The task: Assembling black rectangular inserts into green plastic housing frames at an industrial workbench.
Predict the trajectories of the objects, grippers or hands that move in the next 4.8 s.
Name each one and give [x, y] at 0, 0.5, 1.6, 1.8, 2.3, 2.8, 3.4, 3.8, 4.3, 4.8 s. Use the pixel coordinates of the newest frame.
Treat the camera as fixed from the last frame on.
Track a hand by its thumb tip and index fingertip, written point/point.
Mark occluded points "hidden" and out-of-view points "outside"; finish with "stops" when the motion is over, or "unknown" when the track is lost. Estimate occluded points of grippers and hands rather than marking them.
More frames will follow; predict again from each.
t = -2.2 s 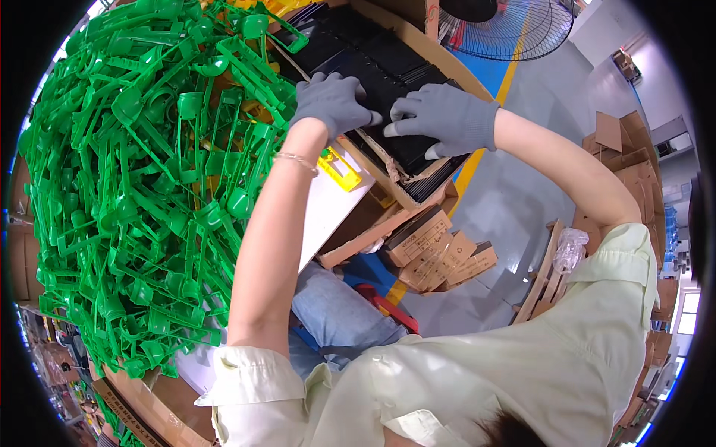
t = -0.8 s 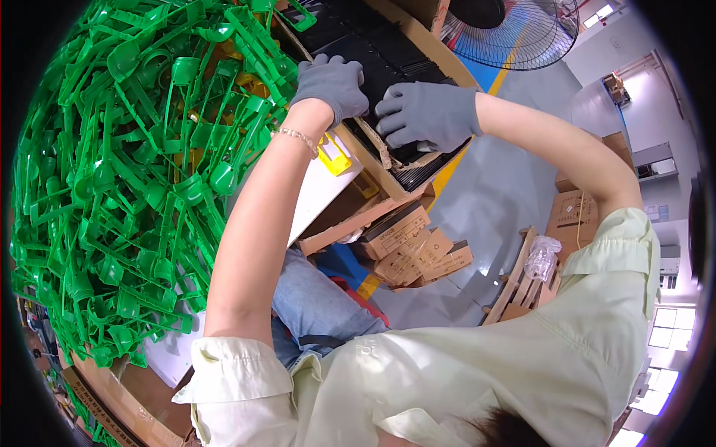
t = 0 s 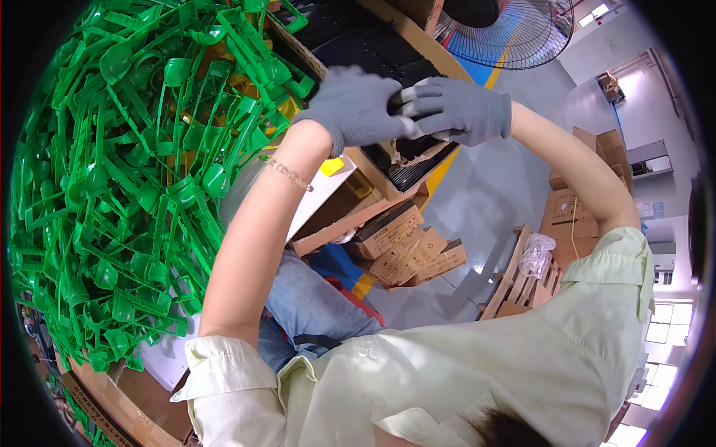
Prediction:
stack of black inserts: [403, 114] [416, 118] [278, 186] [259, 205] [265, 182] stops
shallow cardboard tray: hidden hidden hidden hidden hidden [421, 189] [407, 173] [438, 165] [501, 151] [559, 254]
left hand: [399, 128]/[384, 89] [417, 143]/[391, 101] [245, 239]/[235, 210] [242, 257]/[231, 220] [281, 195]/[249, 160] [275, 194]/[240, 163] [259, 205]/[225, 176] [262, 211]/[224, 182] [274, 195]/[227, 165] [252, 248]/[234, 224]
right hand: [437, 133]/[414, 135] [434, 136]/[413, 114] [313, 187]/[265, 143] [281, 210]/[241, 187] [318, 204]/[303, 177] [443, 225]/[445, 221] [378, 181]/[376, 177] [405, 164]/[401, 159] [532, 160]/[533, 152] [646, 322]/[651, 291]

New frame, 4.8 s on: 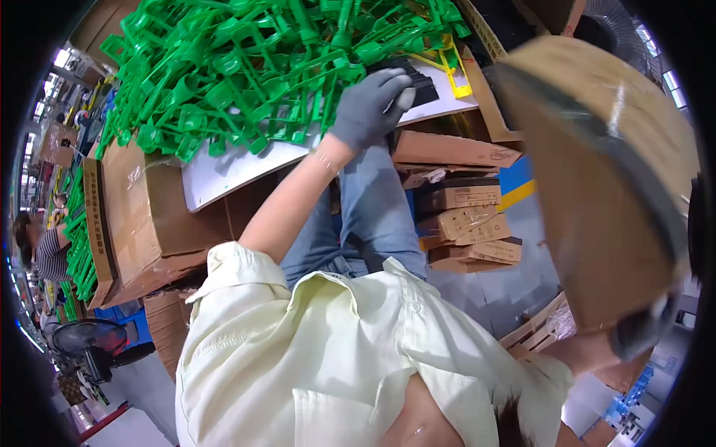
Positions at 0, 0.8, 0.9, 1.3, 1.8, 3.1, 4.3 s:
shallow cardboard tray: [595, 179] [321, 216] [326, 217] stops
bunch of green plastic frames: hidden [254, 107] [254, 107] [267, 90] [264, 95] [256, 213] [271, 227]
bunch of green plastic frames: hidden hidden hidden hidden hidden [238, 111] [235, 128]
left hand: [406, 94]/[403, 76] [197, 190]/[185, 179] [193, 149]/[166, 138] [229, 91]/[179, 81] [251, 83]/[213, 59] [226, 224]/[204, 191] [237, 124]/[203, 104]
right hand: [660, 285]/[664, 265] [376, 121]/[370, 113] [373, 105]/[375, 110] [329, 92]/[337, 94] [290, 64]/[294, 64] [302, 214]/[322, 192] [232, 108]/[242, 105]

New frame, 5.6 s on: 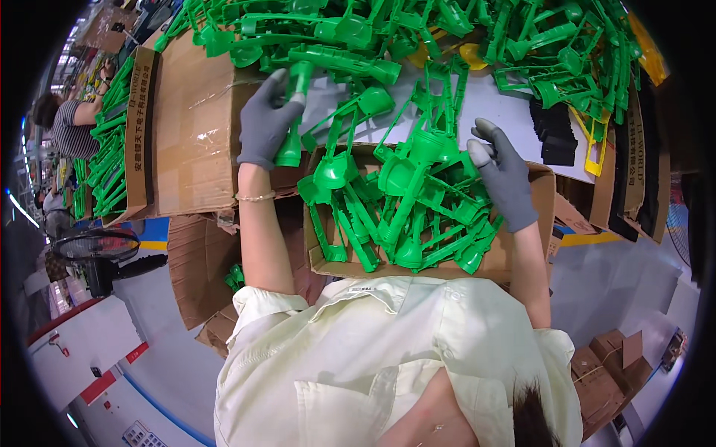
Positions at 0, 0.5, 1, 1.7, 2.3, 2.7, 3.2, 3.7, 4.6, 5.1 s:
bunch of green plastic frames: [397, 223] [397, 223] [418, 225] [407, 207] [466, 205] stops
bunch of green plastic frames: [408, 145] [396, 161] [417, 180] [413, 171] [473, 174] stops
green plastic housing frame: [445, 106] [445, 106] [445, 106] [445, 106] [445, 106] [439, 95] [495, 36] [511, 201] [506, 216] [499, 238]
black rectangular insert: hidden hidden hidden hidden [552, 161] [553, 156] [580, 167] [533, 224] [526, 224] [515, 245]
left hand: [303, 101]/[286, 75] [349, 125]/[322, 73] [375, 185]/[322, 141] [355, 196]/[312, 152] [425, 100]/[441, 84] [451, 131]/[461, 133] [505, 41]/[518, 24] [496, 197]/[496, 184] [499, 212]/[501, 203] [497, 230]/[501, 220]
right hand: [469, 145]/[478, 123] [427, 155]/[437, 124] [453, 184]/[471, 145] [433, 227]/[457, 188] [564, 171]/[567, 153] [565, 169]/[571, 158] [583, 182]/[582, 178] [552, 234]/[549, 224] [538, 231]/[539, 225] [519, 254]/[520, 248]

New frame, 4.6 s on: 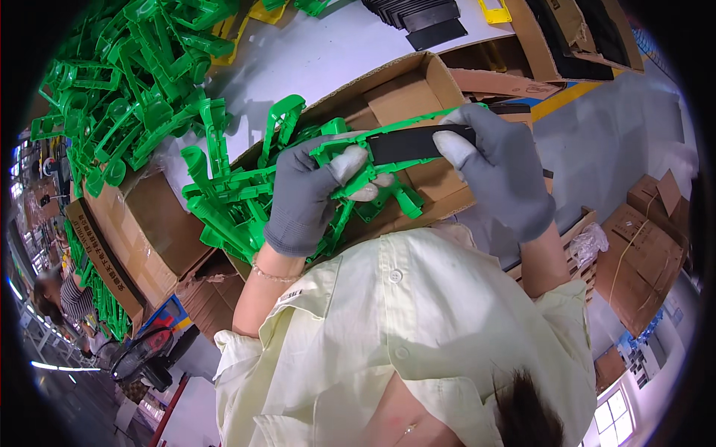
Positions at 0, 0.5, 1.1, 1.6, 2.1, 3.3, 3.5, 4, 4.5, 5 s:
green plastic housing frame: [392, 145] [404, 172] [431, 144] [427, 131] stops
black rectangular insert: [412, 144] [417, 176] [431, 146] [429, 148] [429, 148] [429, 148] [429, 148] [429, 148] hidden hidden
green plastic housing frame: [277, 132] [277, 132] [277, 132] [280, 138] [373, 121] [392, 143] [386, 142] [401, 167] [417, 147] [435, 123]
black rectangular insert: hidden [436, 35] [436, 35] [432, 33] [346, 53] [415, 138] [413, 140] [411, 171] [421, 153] [442, 127]
left hand: [363, 155]/[372, 137] [382, 172]/[387, 154] [400, 115]/[393, 92] [272, 136]/[268, 110] [360, 131]/[357, 97] [361, 152]/[367, 133] [368, 154]/[370, 136] [377, 170]/[384, 157] [405, 134]/[396, 111] [289, 110]/[286, 86]
right hand: [445, 140]/[448, 129] [442, 177]/[446, 165] [445, 48]/[428, 26] [441, 37]/[427, 28] [396, 61]/[408, 32] [442, 131]/[440, 126] [448, 136]/[470, 119] [443, 168]/[444, 158] [488, 96]/[491, 73] [435, 31]/[422, 15]

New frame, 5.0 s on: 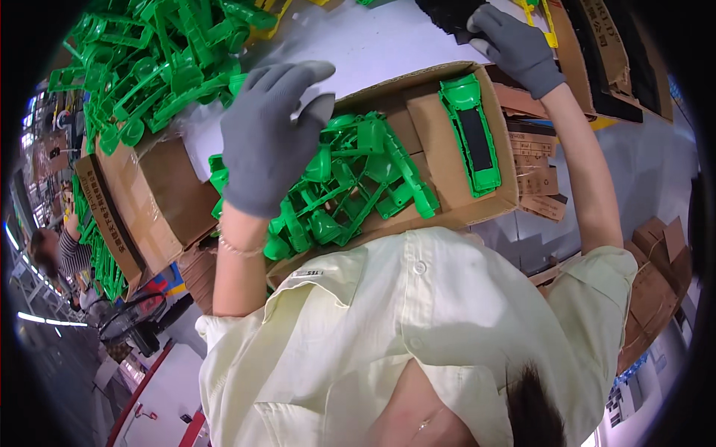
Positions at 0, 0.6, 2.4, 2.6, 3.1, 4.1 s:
green plastic housing frame: [237, 112] [239, 141] [388, 120] [394, 124] [404, 134] [453, 150]
black rectangular insert: [470, 31] [494, 71] [425, 118] [433, 123] [435, 132] [459, 153]
left hand: [327, 98]/[329, 73] [227, 152]/[226, 105] [349, 137]/[362, 113] [351, 134]/[364, 114] [363, 137]/[377, 124] [437, 133]/[434, 119]
right hand: [480, 42]/[470, 24] [526, 72]/[531, 56] [452, 116]/[449, 100] [465, 118]/[457, 106] [461, 127]/[458, 115] [525, 141]/[533, 117]

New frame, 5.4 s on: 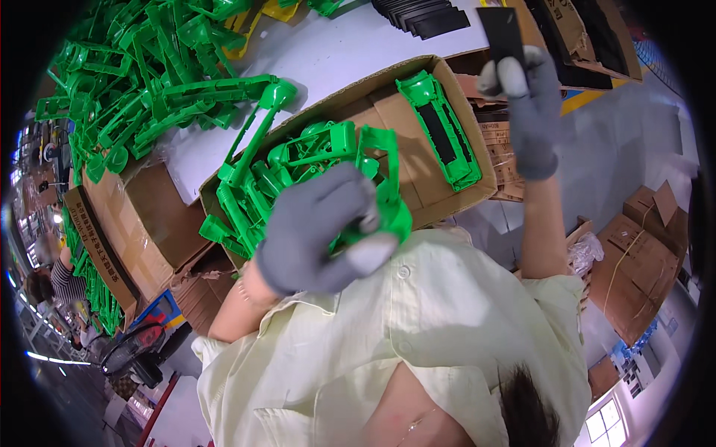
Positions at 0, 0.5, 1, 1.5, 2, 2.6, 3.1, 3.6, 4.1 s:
green plastic housing frame: [383, 190] [398, 146] [380, 133] [379, 125] [426, 161] [452, 128] [438, 124] stops
black rectangular insert: [502, 42] [498, 52] [410, 125] [415, 124] [434, 166] [449, 129] [441, 126] [441, 126] hidden
green plastic housing frame: hidden hidden hidden hidden hidden hidden hidden [309, 198] [362, 145]
black rectangular insert: hidden hidden hidden hidden [452, 19] [452, 19] [439, 27] [489, 87] [396, 136]
left hand: [386, 241]/[371, 222] [353, 169]/[360, 140] [335, 141]/[347, 121] [369, 139]/[371, 120] [415, 152]/[411, 143] [423, 107]/[418, 58] [352, 178]/[370, 161] [303, 200]/[315, 181] [324, 156]/[333, 130]
right hand: [500, 59]/[498, 54] [492, 73]/[500, 61] [434, 123]/[436, 110] [437, 128]/[458, 104] [456, 178]/[467, 177] [445, 34]/[434, 18] [452, 31]/[456, 16] [510, 95]/[509, 71] [421, 135]/[414, 115]

